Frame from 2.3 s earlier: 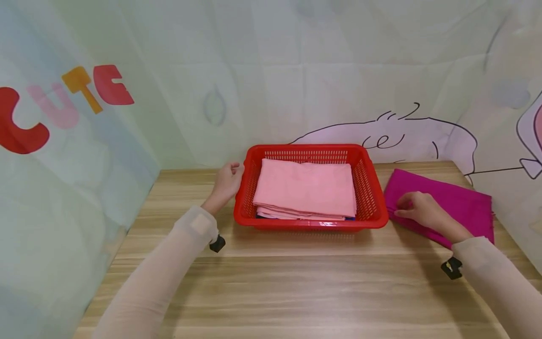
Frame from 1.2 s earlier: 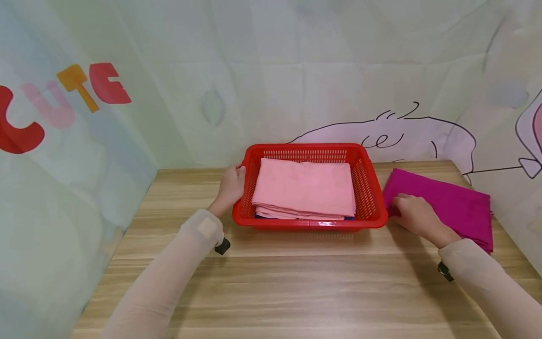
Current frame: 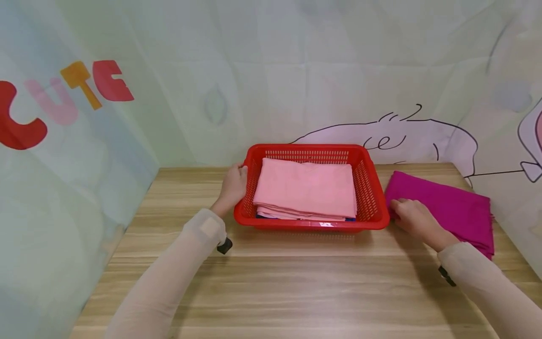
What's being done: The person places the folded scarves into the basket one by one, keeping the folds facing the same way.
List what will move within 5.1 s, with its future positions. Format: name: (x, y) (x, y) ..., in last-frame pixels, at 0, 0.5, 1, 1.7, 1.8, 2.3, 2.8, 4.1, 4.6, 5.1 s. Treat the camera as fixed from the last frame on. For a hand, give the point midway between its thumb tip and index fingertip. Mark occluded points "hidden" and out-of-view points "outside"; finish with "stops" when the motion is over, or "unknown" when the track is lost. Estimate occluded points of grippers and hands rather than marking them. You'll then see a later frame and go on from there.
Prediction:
folded magenta scarf: (442, 209) (442, 211) (441, 213) (440, 213) (440, 214) (441, 215) (440, 220) (440, 225) stops
right hand: (384, 214) (386, 217) (386, 221) (386, 224) (386, 225) (388, 230) (391, 234) (392, 243) (395, 247) (396, 250)

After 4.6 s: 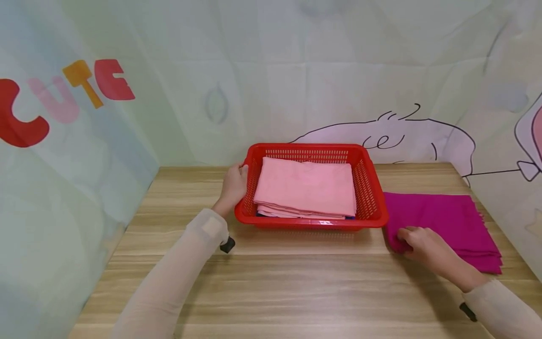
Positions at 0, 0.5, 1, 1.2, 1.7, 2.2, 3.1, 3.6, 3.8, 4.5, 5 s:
folded magenta scarf: (439, 225) (438, 227) (439, 230) (439, 231) (439, 235) (440, 238) (442, 244) (441, 247) (442, 249) (443, 254) (443, 257)
right hand: (394, 245) (395, 248) (397, 254) (397, 255) (397, 260) (399, 265) (402, 274) (401, 278) (402, 279) (402, 285) (401, 290)

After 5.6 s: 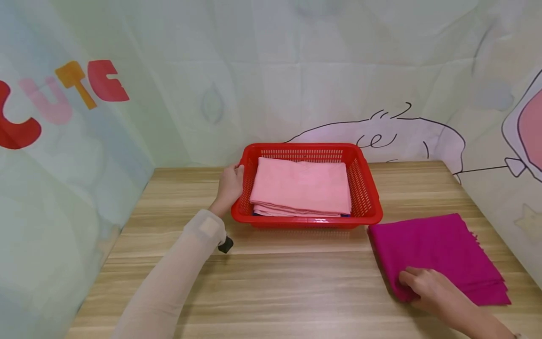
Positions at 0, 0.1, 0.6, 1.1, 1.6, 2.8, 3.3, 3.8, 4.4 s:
folded magenta scarf: (434, 256) (434, 257) (433, 261) (431, 264) (429, 268) (426, 273) (423, 277) (419, 281) (412, 282)
right hand: (396, 290) (395, 291) (390, 297) (387, 303) (383, 306) (377, 312) (372, 315) (366, 315) (357, 318)

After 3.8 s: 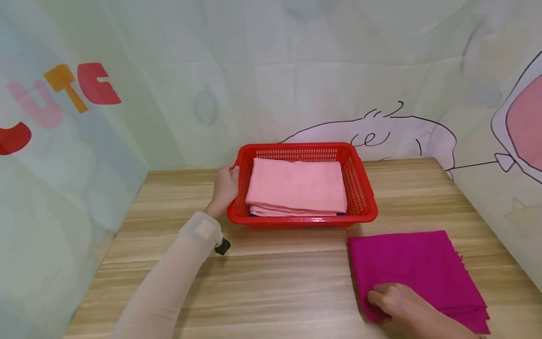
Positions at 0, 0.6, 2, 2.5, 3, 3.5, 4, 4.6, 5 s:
folded magenta scarf: (414, 277) (408, 279) (397, 282) (392, 284) (390, 284) (384, 284) (376, 285) (370, 285) (366, 287)
right hand: (363, 312) (355, 316) (341, 320) (336, 322) (333, 324) (327, 326) (316, 327) (310, 327) (305, 330)

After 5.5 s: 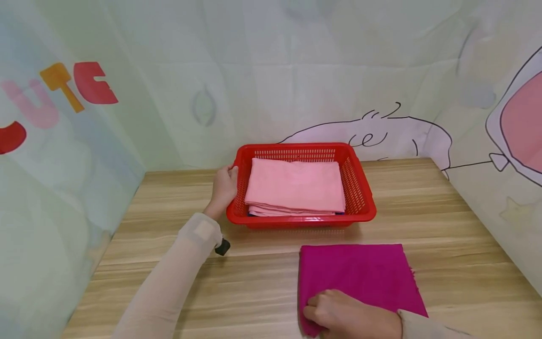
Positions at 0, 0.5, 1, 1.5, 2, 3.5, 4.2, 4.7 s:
folded magenta scarf: (361, 286) (355, 287) (349, 288) (345, 289) (342, 289) (334, 291) (330, 292) (329, 293)
right hand: (299, 329) (293, 331) (285, 333) (279, 334) (276, 336) outside outside outside

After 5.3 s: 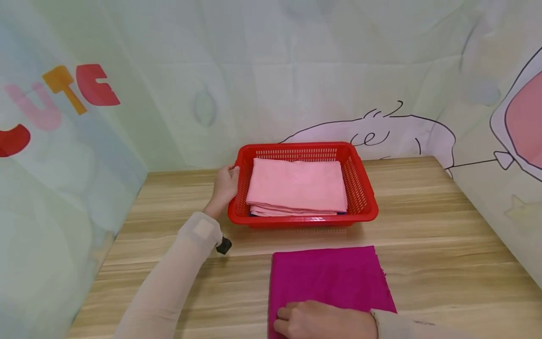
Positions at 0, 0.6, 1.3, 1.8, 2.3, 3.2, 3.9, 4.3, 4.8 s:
left hand: (229, 167) (227, 170) (219, 183) (218, 199) (223, 218) (254, 249) (265, 264) (265, 275) (269, 278)
right hand: outside (280, 326) (303, 291) (330, 270) (350, 257) (363, 268) (365, 275) stops

